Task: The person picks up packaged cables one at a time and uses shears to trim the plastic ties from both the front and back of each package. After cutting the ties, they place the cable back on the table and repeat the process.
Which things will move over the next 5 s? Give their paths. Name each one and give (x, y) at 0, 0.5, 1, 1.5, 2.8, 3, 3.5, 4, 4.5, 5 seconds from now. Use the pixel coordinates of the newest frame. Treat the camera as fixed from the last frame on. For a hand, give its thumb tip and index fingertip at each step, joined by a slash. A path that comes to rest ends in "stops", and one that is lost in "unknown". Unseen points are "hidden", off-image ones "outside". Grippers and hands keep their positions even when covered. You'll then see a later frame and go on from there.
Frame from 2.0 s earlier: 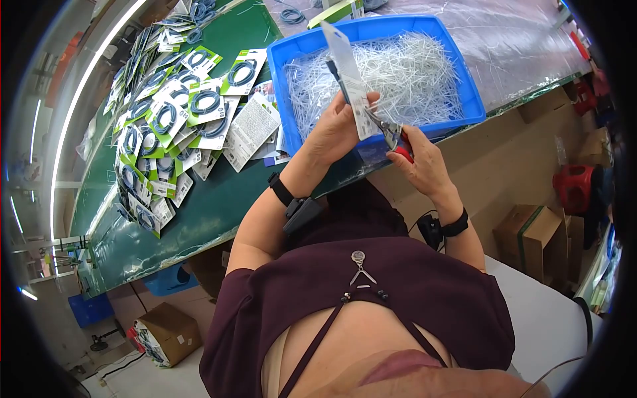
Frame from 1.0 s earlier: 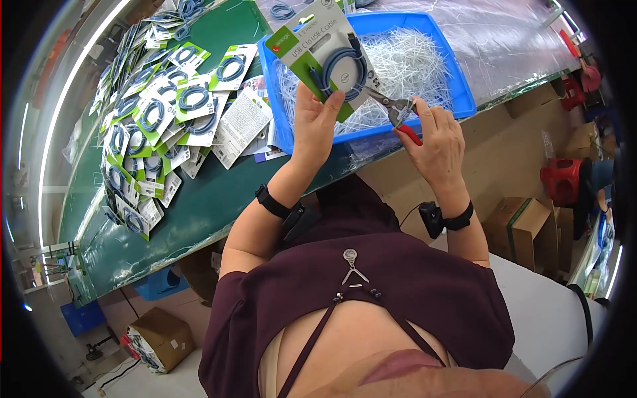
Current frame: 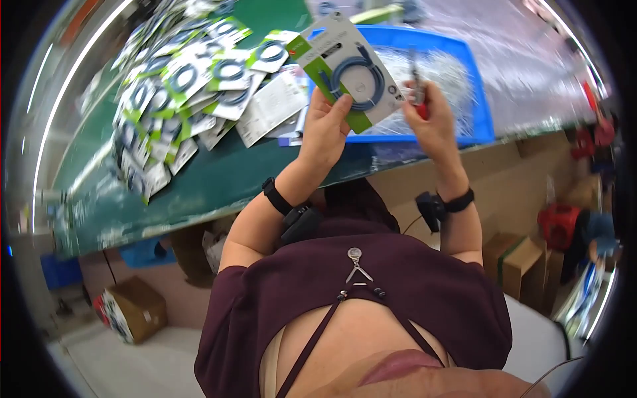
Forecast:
red-handled shears: (418, 92) (424, 78) (410, 94) (423, 102) (409, 118) (408, 121) (406, 113) (403, 117) (401, 134) (398, 137)
blue cable on green-white card: (346, 74) (177, 275) hidden hidden hidden hidden hidden hidden hidden hidden
blue cable on green-white card: (183, 80) (183, 80) (183, 80) (189, 71) (356, 84) (360, 87) (373, 91) (374, 94) (369, 83) (368, 87)
left hand: (347, 92)/(339, 78) (182, 280)/(173, 279) (166, 131)/(144, 126) (193, 70)/(165, 61) (322, 78)/(362, 67) (341, 82)/(371, 71) (358, 91)/(374, 72) (357, 93)/(377, 79) (353, 80)/(379, 67) (353, 83)/(378, 71)
right hand: (405, 103)/(408, 85) (408, 76)/(399, 61) (415, 97)/(401, 80) (421, 111)/(408, 92) (405, 133)/(423, 110) (404, 136)/(421, 115) (400, 130)/(417, 103) (396, 133)/(413, 109) (396, 154)/(416, 128) (391, 155)/(411, 131)

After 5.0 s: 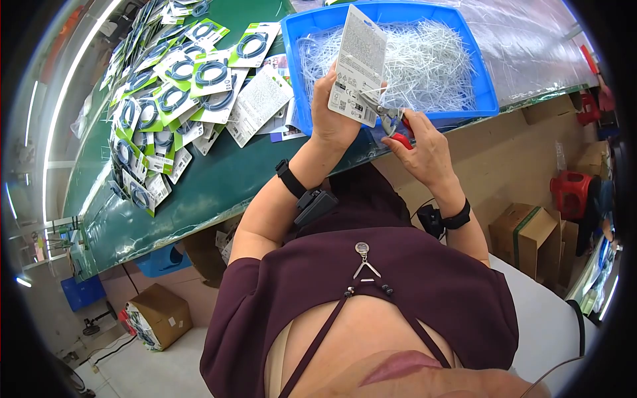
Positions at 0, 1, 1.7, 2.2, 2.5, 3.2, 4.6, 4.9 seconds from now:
red-handled shears: (391, 120) (414, 83) (390, 102) (391, 101) (407, 82) (320, 61) (425, 69) (455, 100)
blue cable on green-white card: (358, 67) (328, 52) (310, 44) (332, 45) (303, 49) (142, 170) hidden hidden
blue cable on green-white card: (259, 105) (259, 105) (259, 105) (259, 105) (259, 105) (259, 105) (263, 97) (235, 109)
left hand: (331, 70)/(358, 52) (319, 84)/(328, 65) (320, 81)/(314, 56) (334, 97)/(320, 68) (313, 85)/(310, 62) (158, 189)/(148, 176) (245, 142)/(235, 124) (234, 123)/(226, 110)
right hand: (385, 140)/(405, 111) (396, 102)/(418, 66) (388, 122)/(405, 84) (401, 118)/(406, 83) (382, 109)/(389, 86) (305, 79)/(302, 61) (443, 71)/(403, 66) (481, 95)/(432, 88)

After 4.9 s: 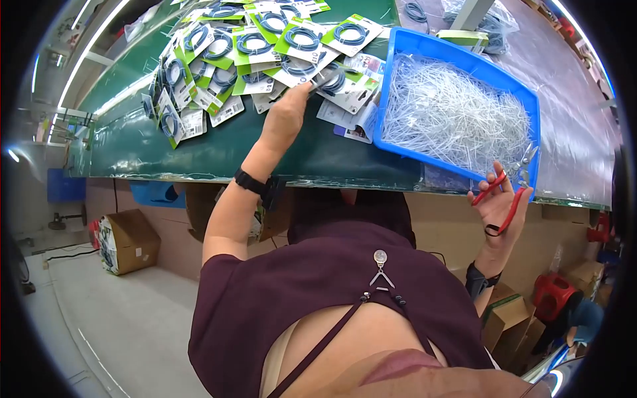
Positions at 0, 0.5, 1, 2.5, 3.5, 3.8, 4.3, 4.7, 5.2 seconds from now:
red-handled shears: (513, 179) (460, 139) (459, 143) (459, 131) (447, 148) (449, 152) (447, 155) (456, 153) (459, 145)
blue cable on green-white card: (311, 85) (398, 75) (401, 71) (412, 82) (392, 77) (389, 79) (396, 81) (402, 86) (409, 98)
left hand: (312, 99)/(310, 82) (385, 96)/(400, 87) (401, 99)/(409, 79) (420, 107)/(427, 95) (422, 81)/(443, 75) (420, 81)/(435, 72) (428, 88)/(440, 77) (435, 93)/(444, 78) (444, 112)/(453, 94)
right hand: (533, 186)/(499, 160) (450, 155)/(463, 129) (451, 164)/(477, 139) (452, 137)/(469, 118) (437, 165)/(462, 142) (437, 168)/(461, 146) (439, 170)/(461, 149) (444, 168)/(461, 151) (446, 158)/(469, 139)

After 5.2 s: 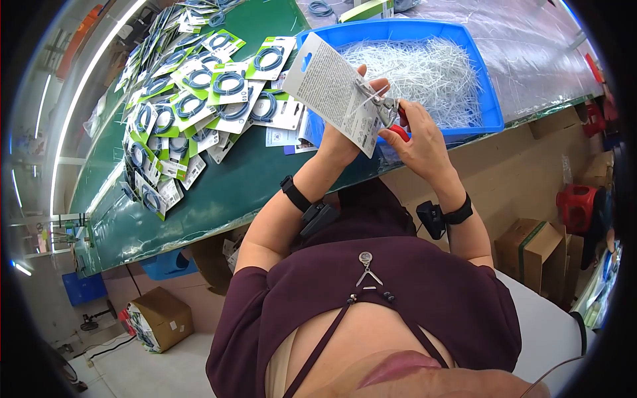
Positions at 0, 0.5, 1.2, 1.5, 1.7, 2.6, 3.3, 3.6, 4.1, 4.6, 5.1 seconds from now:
red-handled shears: (389, 112) (392, 132) (387, 139) (429, 119) (414, 101) (467, 133) (400, 108) (407, 99) (400, 102) (402, 106) (394, 103)
blue cable on green-white card: (333, 93) (331, 86) (342, 87) (233, 171) (184, 241) hidden hidden hidden hidden hidden hidden
blue cable on green-white card: (269, 58) (269, 58) (269, 58) (269, 58) (269, 58) (275, 51) (306, 49) (345, 62) (356, 68) (367, 73) (376, 80)
left hand: (354, 91)/(362, 69) (348, 84)/(354, 60) (359, 84)/(361, 65) (230, 185)/(229, 155) (190, 260)/(179, 254) (281, 65)/(274, 51) (272, 66)/(284, 48) (308, 85)/(315, 61) (326, 95)/(331, 67) (334, 94)/(342, 73) (346, 98)/(360, 83)
right hand: (380, 131)/(399, 101) (387, 151)/(402, 119) (381, 156)/(390, 128) (439, 110)/(403, 104) (431, 96)/(390, 93) (482, 139)/(446, 122) (391, 123)/(406, 91) (399, 118)/(420, 87) (393, 119)/(413, 93) (395, 121)/(418, 91) (389, 122)/(410, 93)

